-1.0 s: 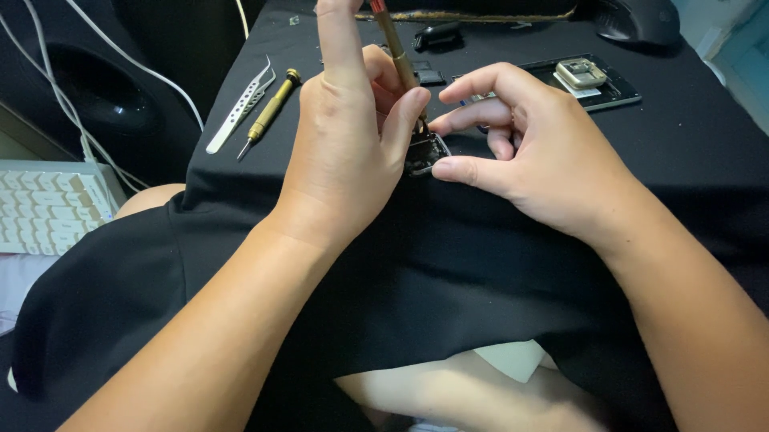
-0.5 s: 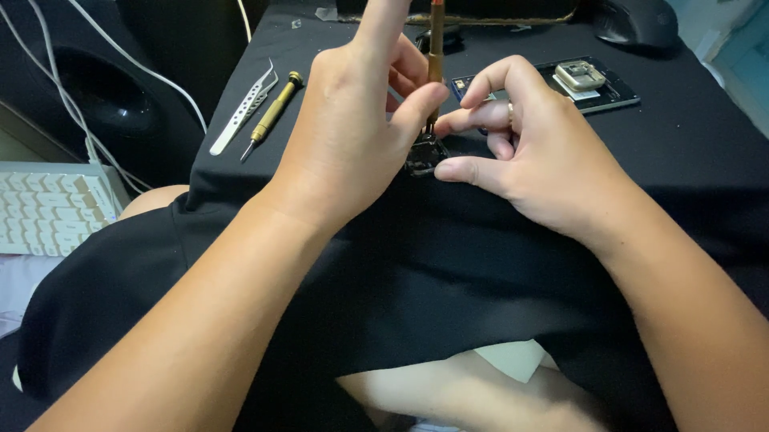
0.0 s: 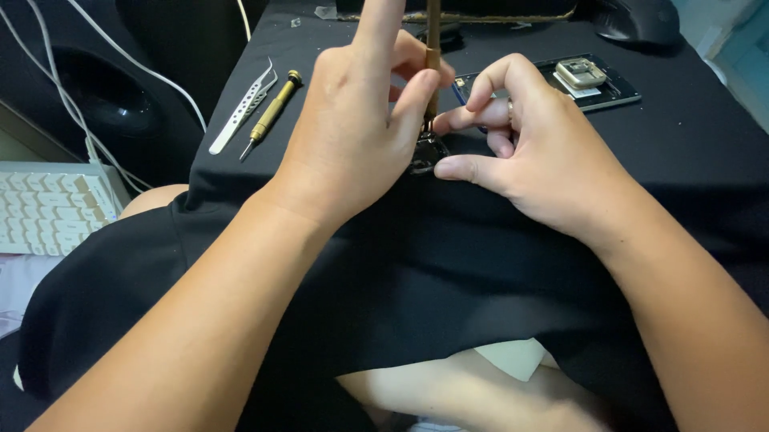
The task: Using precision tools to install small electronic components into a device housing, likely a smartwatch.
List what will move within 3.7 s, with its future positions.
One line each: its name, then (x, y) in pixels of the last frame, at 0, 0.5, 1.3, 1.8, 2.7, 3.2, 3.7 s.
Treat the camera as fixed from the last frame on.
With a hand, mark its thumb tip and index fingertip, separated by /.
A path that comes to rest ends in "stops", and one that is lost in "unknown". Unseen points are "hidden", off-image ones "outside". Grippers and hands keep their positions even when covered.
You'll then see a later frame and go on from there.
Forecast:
brass precision screwdriver with red top: (433, 36) (415, 30) (237, 29) (240, 26) (360, 50) (359, 50) (244, 26)
left hand: (431, 73)/(428, 12) (425, 81)/(409, 12) (272, 51)/outside (266, 50)/(249, 23) (380, 80)/outside (377, 79)/outside (256, 39)/(235, 13)

